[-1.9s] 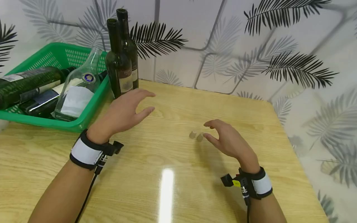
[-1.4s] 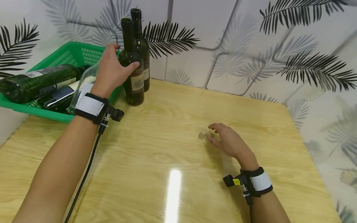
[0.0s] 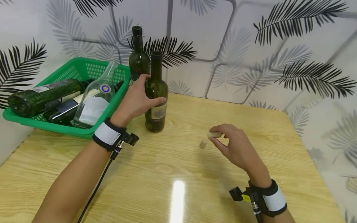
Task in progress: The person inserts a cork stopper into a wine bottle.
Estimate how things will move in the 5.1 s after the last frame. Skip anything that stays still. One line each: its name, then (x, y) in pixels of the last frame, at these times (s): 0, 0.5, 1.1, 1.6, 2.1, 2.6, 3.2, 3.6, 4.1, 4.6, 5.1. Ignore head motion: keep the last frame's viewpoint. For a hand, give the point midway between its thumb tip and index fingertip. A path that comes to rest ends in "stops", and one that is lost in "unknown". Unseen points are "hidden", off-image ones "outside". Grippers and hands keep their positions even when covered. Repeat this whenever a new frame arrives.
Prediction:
green wine bottle with brownish label: (156, 98) (169, 113) (179, 133) (182, 139) (185, 140) (189, 146) (190, 147) (191, 148) (195, 149) stops
beige cork stopper: (215, 134) (218, 132) (212, 131) (212, 127) (211, 92) (208, 97) (206, 103) (210, 103) (215, 102) (213, 104) (211, 103)
left hand: (159, 89) (173, 106) (185, 125) (188, 131) (190, 133) (194, 138) (195, 140) (199, 138) (203, 142) (204, 141) (203, 138)
right hand: (208, 134) (212, 132) (209, 131) (217, 128) (212, 94) (209, 100) (205, 107) (207, 107) (207, 106) (212, 105) (212, 105)

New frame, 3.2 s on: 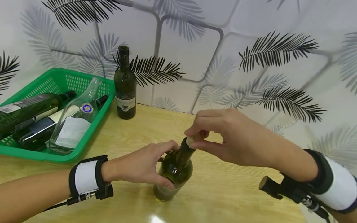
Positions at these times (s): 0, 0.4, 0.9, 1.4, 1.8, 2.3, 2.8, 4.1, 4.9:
green wine bottle with brownish label: (175, 172) (177, 171) (180, 170) (180, 169) (181, 167) (178, 173) (179, 173) (178, 142) (214, 114)
beige cork stopper: (192, 140) (196, 139) (201, 138) (199, 140) (197, 138) (198, 143) (198, 143) (193, 106) (233, 80)
left hand: (181, 166) (185, 164) (188, 166) (189, 165) (189, 162) (187, 166) (188, 167) (173, 136) (133, 91)
right hand: (191, 143) (193, 142) (193, 140) (198, 141) (198, 141) (199, 146) (199, 145) (188, 117) (225, 84)

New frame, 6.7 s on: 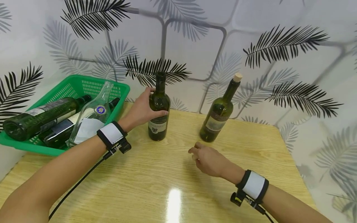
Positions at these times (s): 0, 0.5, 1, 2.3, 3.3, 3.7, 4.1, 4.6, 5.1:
dark wine bottle with white emblem label: (159, 110) (166, 126) (175, 150) (186, 165) (190, 164) (190, 163) (187, 167) (186, 163) (187, 160)
beige cork stopper: (194, 157) (193, 140) (198, 116) (200, 130) (204, 128) (204, 128) (198, 133) (199, 131) (199, 123)
left hand: (164, 102) (173, 117) (185, 139) (196, 153) (195, 159) (197, 158) (193, 158) (194, 160) (195, 161)
right hand: (192, 154) (191, 140) (197, 113) (198, 133) (201, 134) stops

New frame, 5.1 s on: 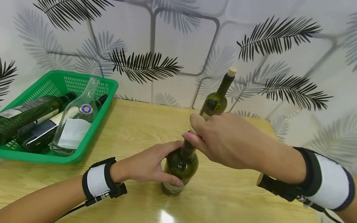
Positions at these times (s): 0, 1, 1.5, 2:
dark wine bottle with white emblem label: (181, 165) (180, 148) (177, 117) hidden
beige cork stopper: (193, 123) (192, 110) (185, 77) hidden
left hand: (189, 161) (185, 140) (180, 109) unknown
right hand: (195, 135) (199, 120) (225, 106) unknown

